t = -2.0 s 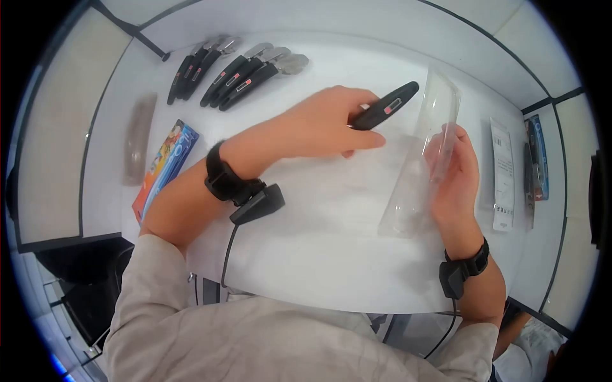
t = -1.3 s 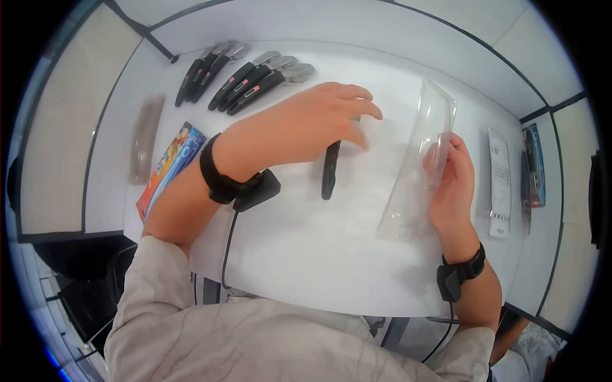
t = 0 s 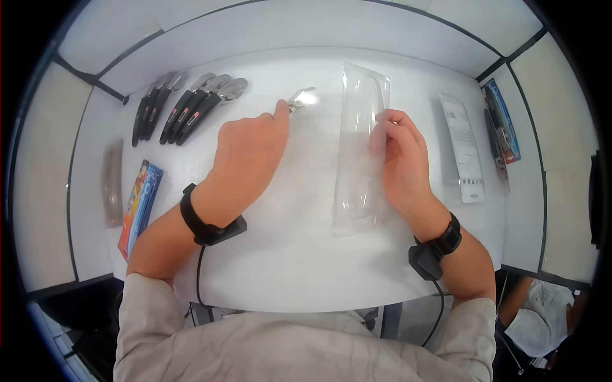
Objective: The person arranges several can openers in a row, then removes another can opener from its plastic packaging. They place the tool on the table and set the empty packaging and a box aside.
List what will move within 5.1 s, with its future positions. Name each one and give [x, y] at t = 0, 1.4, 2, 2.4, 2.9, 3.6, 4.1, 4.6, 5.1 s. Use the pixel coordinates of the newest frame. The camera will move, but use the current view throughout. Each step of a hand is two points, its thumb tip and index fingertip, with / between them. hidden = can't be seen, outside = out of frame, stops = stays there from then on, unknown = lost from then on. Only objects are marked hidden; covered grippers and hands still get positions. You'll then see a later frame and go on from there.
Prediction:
black-handled can opener: [283, 114] [300, 83] [306, 79] stops
bunch of three black can openers: [197, 107] [197, 107] [205, 96] [209, 100] [221, 90] [224, 89] [224, 89] [229, 84] [232, 83]
left hand: [274, 141]/[277, 111] [300, 114]/[299, 67] [216, 105]/[204, 76] [216, 122]/[185, 100] [243, 120]/[227, 79] [234, 115]/[237, 70] [231, 106]/[219, 65] [247, 94]/[210, 63] [246, 88]/[218, 60]

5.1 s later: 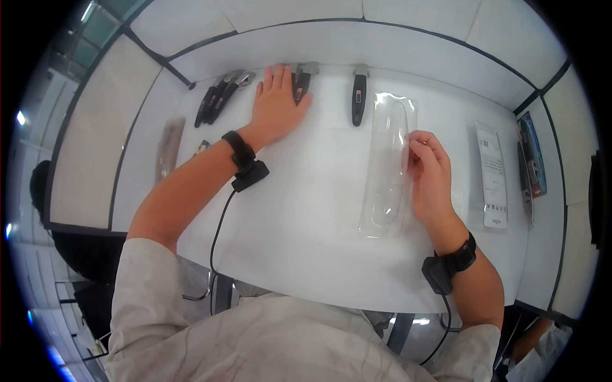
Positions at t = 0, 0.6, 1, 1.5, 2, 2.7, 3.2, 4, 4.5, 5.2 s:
bunch of three black can openers: [218, 97] [218, 97] [218, 97] [221, 92] [225, 94] [229, 96] [232, 96] [233, 97] [237, 92] [248, 91]
left hand: [306, 95]/[285, 67] [257, 65]/[246, 62] [255, 112]/[236, 104] [234, 101]/[206, 91] [234, 106]/[216, 104] [223, 96]/[219, 93] [233, 99]/[221, 96] [242, 100]/[224, 88] [250, 92]/[222, 78] [259, 94]/[233, 76]

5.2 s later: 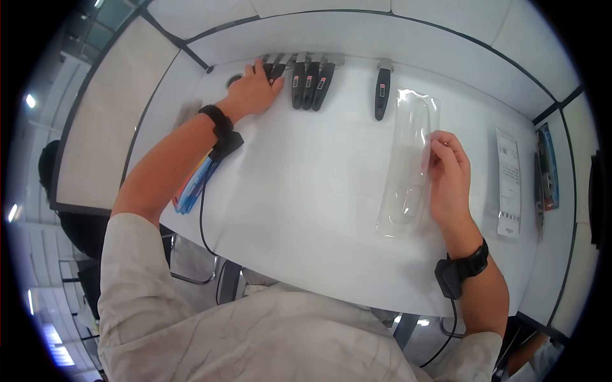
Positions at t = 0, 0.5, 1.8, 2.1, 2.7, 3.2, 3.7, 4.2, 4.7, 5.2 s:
bunch of three black can openers: [271, 76] [264, 76] [258, 81] stops
empty clear plastic blister pack: [409, 162] [409, 162] [409, 162] [409, 163] [391, 169] [388, 144] [390, 161] [348, 187] [287, 182] [178, 140]
left hand: [281, 81]/[255, 61] [276, 79]/[250, 62] [251, 109]/[223, 115] [255, 111]/[225, 120] [356, 181]/[367, 165] [333, 170]/[348, 156] [334, 163]/[350, 162] [327, 177]/[334, 159] [272, 198]/[269, 173] [171, 147]/[162, 136]
right hand: [436, 143]/[427, 140] [435, 144]/[427, 140] [436, 143]/[428, 140] [436, 143]/[428, 140] [420, 150]/[413, 147] [425, 146]/[421, 143] [376, 217]/[370, 224] [356, 255]/[345, 252] [369, 209]/[365, 208] [369, 207]/[366, 207]

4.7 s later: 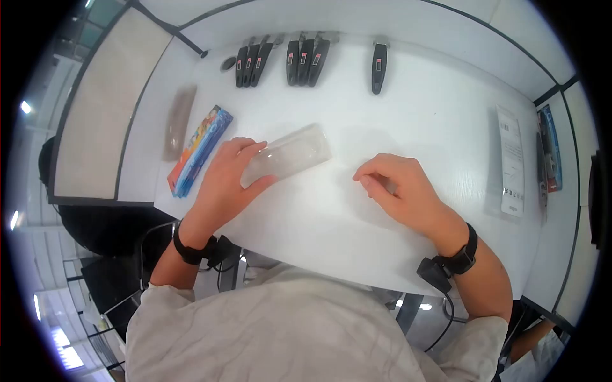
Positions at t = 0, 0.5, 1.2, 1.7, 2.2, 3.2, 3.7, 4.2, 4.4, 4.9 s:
empty clear plastic blister pack: [282, 158] [172, 123] stops
packaged can opener with white backing card: [511, 160] [511, 160] [511, 160] [511, 160] [511, 160] [505, 152] [407, 107] [381, 113] stops
left hand: [267, 175]/[264, 149] [165, 131]/[156, 120] [178, 120]/[169, 116] [179, 120]/[170, 116] [176, 125]/[169, 123] [303, 212]/[318, 205] [382, 118]/[393, 105] [370, 110]/[387, 112] stops
right hand: [367, 182]/[363, 181] [368, 181]/[364, 180] [368, 180]/[364, 179] [368, 181]/[364, 180] [368, 181]/[364, 180] [501, 181]/[522, 153] [399, 137]/[425, 95] [380, 137]/[385, 112] [378, 140]/[386, 112] [376, 141]/[388, 111]

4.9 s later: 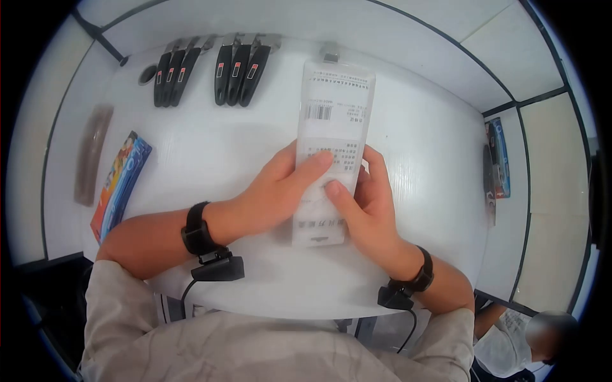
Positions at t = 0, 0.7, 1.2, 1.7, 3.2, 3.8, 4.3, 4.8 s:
packaged can opener with white backing card: [331, 151] [291, 144] [281, 135] [284, 136] [286, 139] [287, 140] [286, 141] [292, 144]
left hand: [327, 154]/[341, 151] [284, 125]/[318, 132] [263, 105]/[305, 116] [270, 108]/[306, 115] [273, 109]/[305, 114] [279, 108]/[306, 116] [281, 108]/[308, 118] [286, 113]/[316, 122]
right hand: [331, 186]/[342, 143] [343, 182]/[347, 151] [319, 200]/[335, 219] [321, 201]/[335, 219] [324, 204]/[329, 215] [324, 204]/[324, 210] [325, 205]/[321, 208] [327, 193]/[321, 204]

